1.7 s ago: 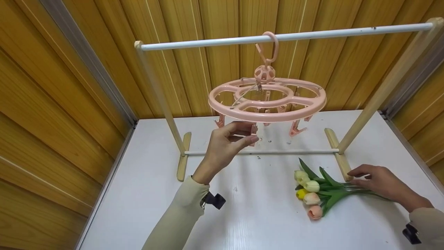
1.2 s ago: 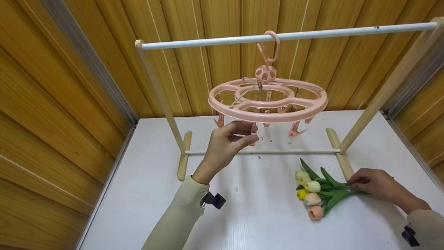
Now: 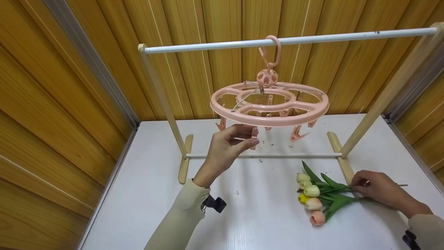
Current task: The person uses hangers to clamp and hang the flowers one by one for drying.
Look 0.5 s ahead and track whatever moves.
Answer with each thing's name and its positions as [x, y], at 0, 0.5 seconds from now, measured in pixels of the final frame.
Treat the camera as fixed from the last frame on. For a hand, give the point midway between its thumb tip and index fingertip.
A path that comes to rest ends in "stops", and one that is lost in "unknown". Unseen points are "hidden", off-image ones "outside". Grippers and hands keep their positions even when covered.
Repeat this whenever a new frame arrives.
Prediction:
white tulip with green stem: [347, 188] [343, 178]
right hand: [356, 191] [354, 180]

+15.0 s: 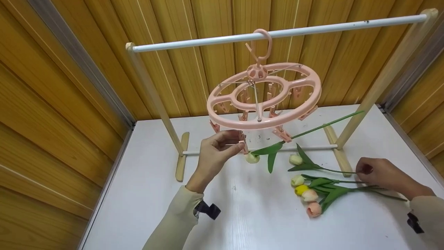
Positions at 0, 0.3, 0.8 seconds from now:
white tulip with green stem: [332, 171] [331, 164] [321, 168]
right hand: [360, 178] [359, 169] [351, 168]

